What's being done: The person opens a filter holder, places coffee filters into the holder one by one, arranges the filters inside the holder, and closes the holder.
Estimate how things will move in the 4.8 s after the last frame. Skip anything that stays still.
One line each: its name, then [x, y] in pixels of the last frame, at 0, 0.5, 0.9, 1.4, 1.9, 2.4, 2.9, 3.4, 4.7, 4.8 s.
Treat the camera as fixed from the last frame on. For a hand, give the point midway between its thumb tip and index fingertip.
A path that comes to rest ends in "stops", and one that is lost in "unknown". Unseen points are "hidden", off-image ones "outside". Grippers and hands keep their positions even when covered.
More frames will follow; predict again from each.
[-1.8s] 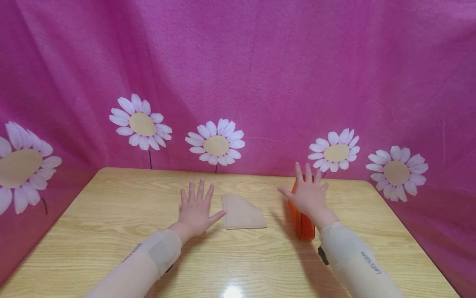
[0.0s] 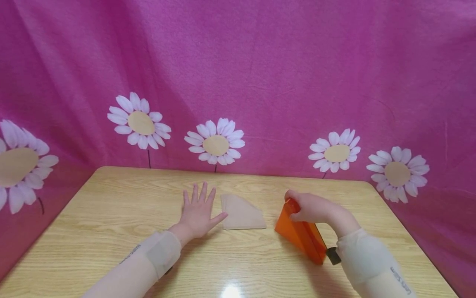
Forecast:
orange filter holder with translucent lid: [299, 233] [292, 240] [276, 243] [262, 242] [253, 239] [246, 236] [243, 235] [237, 232] [228, 223] [226, 221]
left hand: [225, 198] [234, 201] [241, 212] [244, 223] [244, 223] [236, 221] [234, 219] [230, 218] [221, 216] [220, 215]
right hand: [288, 207] [281, 217] [266, 219] [255, 217] [246, 218] [234, 214] [230, 214] [228, 213] [234, 207] [235, 207]

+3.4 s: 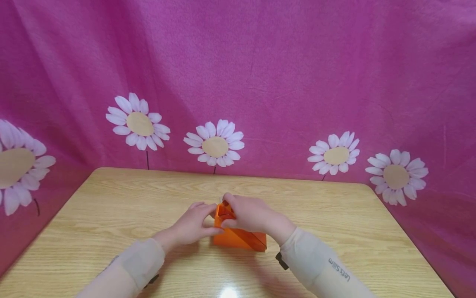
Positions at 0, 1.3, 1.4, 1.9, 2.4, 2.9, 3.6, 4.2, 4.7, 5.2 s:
orange filter holder with translucent lid: [237, 235] [229, 228] [228, 227] [225, 226] [223, 227] [223, 227] [218, 226] [215, 226] stops
left hand: [229, 220] [220, 218] [219, 217] [216, 216] [213, 216] [210, 214] [202, 213] [195, 211] stops
right hand: [228, 215] [234, 209] [234, 209] [237, 208] [240, 207] [245, 207] [253, 210] [258, 215] [261, 217] [267, 209]

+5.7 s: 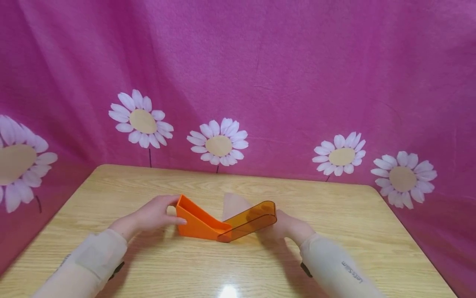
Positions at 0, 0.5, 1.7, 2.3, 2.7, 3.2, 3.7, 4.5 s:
orange filter holder with translucent lid: [215, 227] [215, 225] [220, 217] stops
stack of brown paper coffee filters: [245, 209] [255, 211] [285, 223] [284, 224] [284, 229] stops
brown paper coffee filter: hidden hidden hidden hidden [285, 221] [285, 221] [289, 217] [301, 200]
left hand: [195, 211] [195, 209] [201, 204] stops

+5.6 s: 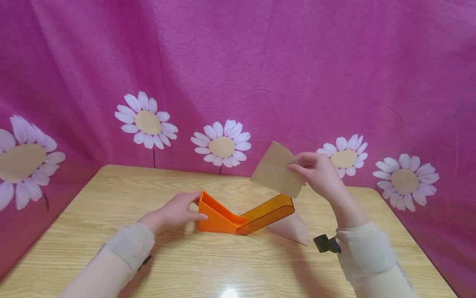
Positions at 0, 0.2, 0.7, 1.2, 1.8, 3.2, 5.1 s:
brown paper coffee filter: [277, 170] [269, 173] [251, 184] [241, 194] [234, 201] [224, 208] [228, 209]
right hand: [289, 166] [281, 169] [263, 178] [251, 186] [242, 191] [233, 205] [297, 195]

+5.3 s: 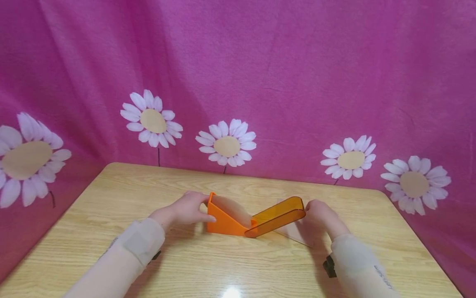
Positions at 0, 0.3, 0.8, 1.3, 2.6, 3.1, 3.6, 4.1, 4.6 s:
brown paper coffee filter: hidden [295, 225] [295, 224] [299, 221] [305, 206] [307, 197] [309, 190] [310, 180] [305, 176]
right hand: [304, 216] [301, 219] [302, 216] [305, 213] [311, 205] [315, 196] [318, 186] [320, 178] [317, 172]

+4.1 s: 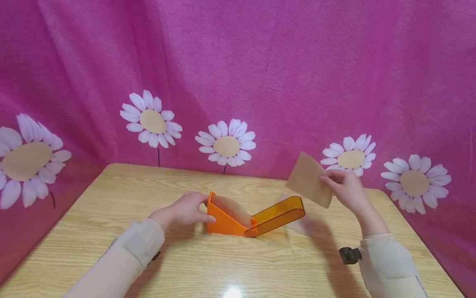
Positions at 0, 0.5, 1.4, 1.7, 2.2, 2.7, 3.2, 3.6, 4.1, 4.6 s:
brown paper coffee filter: [309, 180] [305, 175] [285, 174] [273, 177] [258, 186] [246, 197] [236, 204] [232, 207] stops
right hand: [320, 177] [317, 172] [299, 171] [288, 174] [272, 182] [258, 190] [247, 198] [242, 203] stops

